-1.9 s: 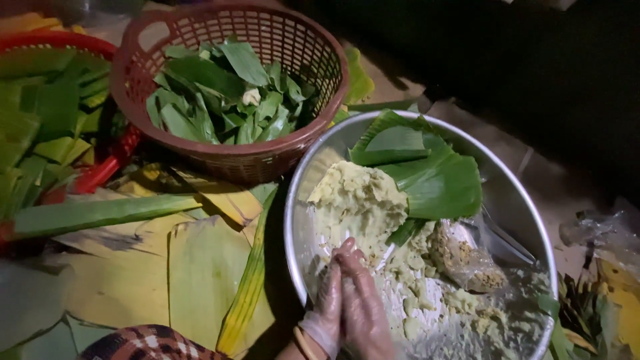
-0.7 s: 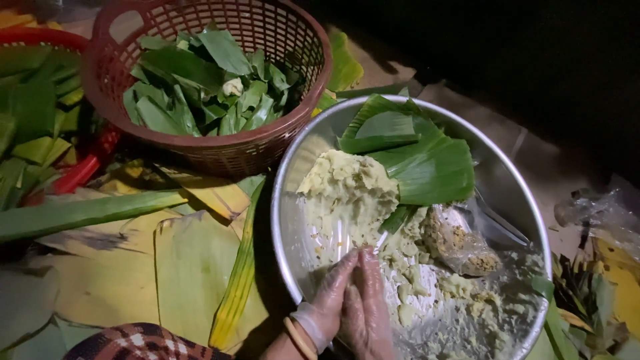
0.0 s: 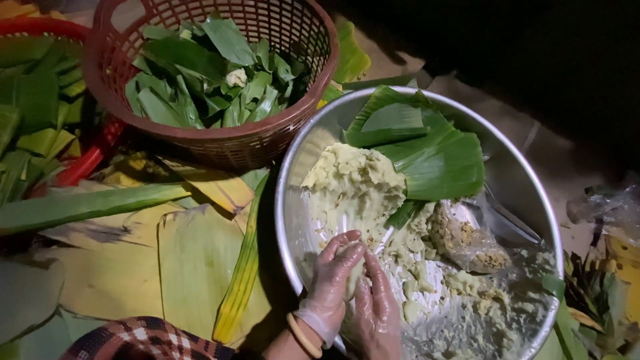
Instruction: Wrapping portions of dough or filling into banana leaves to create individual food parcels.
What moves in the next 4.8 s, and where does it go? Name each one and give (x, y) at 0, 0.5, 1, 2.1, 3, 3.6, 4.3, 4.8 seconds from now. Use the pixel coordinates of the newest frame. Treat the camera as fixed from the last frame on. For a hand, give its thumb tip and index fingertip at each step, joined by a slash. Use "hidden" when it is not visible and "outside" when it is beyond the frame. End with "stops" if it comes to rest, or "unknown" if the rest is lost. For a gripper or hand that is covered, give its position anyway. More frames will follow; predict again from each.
left hand: (363, 254)/(359, 238) (354, 259)/(359, 240) (354, 257)/(359, 238) (354, 256)/(359, 237) (350, 259)/(355, 240) (364, 264)/(367, 234) (365, 261)/(357, 231) (363, 251)/(364, 224)
right hand: (359, 285)/(365, 255) (357, 286)/(360, 255) (357, 287)/(360, 255) (356, 286)/(361, 254) (360, 281)/(364, 248) (364, 289)/(371, 264) (360, 308)/(368, 294) (375, 309)/(383, 294)

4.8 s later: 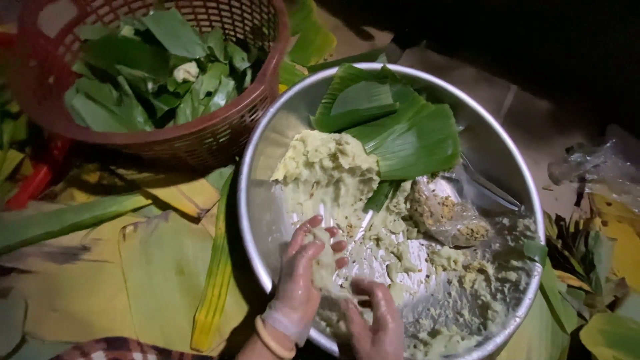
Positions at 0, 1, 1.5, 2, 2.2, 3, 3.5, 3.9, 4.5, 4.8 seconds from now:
pale dough portion: (324, 262) (376, 295) hidden hidden hidden hidden hidden hidden hidden hidden
small banana leaf wrapper: (359, 105) (354, 149) (313, 255) (324, 252) (338, 244) (321, 266) (305, 243) (263, 171) (205, 68) (205, 68)
left hand: (323, 248)/(325, 218) (321, 170)/(351, 143) (292, 253)/(302, 241) (293, 239)/(314, 231) (324, 243)/(330, 239) (287, 236)/(311, 237) (272, 212)/(290, 230) outside (285, 218)/(289, 202) (290, 225)/(297, 208)
right hand: (341, 305)/(351, 288) (382, 296)/(381, 270) (323, 264)/(324, 226) (327, 269)/(358, 220) (341, 274)/(354, 253) (332, 271)/(333, 257) (305, 290)/(315, 257) (297, 289)/(283, 282) (306, 264)/(311, 266) (327, 322)/(327, 320)

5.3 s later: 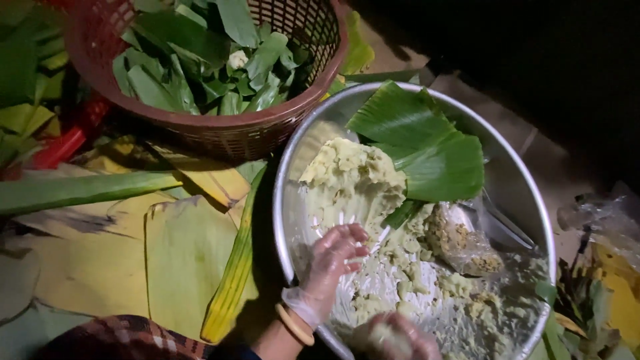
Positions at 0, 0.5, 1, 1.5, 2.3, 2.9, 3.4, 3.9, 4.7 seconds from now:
pale dough portion: (390, 339) (361, 287) (374, 282) (363, 274) (360, 266) (361, 259) (364, 262) (361, 267) (358, 256)
left hand: (355, 240)/(365, 235) (371, 254)/(383, 247) (384, 280)/(387, 254) (366, 268)/(374, 253) (366, 269)/(366, 231) (355, 253)/(372, 238) (342, 239)/(361, 231) (349, 245)/(355, 230) (342, 242)/(358, 222)
right hand: (377, 335)/(369, 334) (360, 287)/(362, 265) (407, 277)/(398, 246) (455, 235)/(447, 222) (369, 273)/(365, 260) (357, 265)/(368, 225) (383, 285)/(410, 239) (372, 282)/(370, 268) (353, 258)/(358, 234)

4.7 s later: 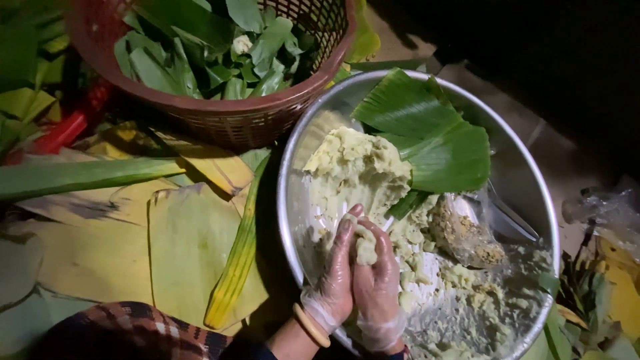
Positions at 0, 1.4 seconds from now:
pale dough portion: (363, 243) (352, 274)
left hand: (347, 228)/(362, 209) (347, 221)/(349, 203)
right hand: (357, 245)/(362, 221) (353, 291)/(349, 263)

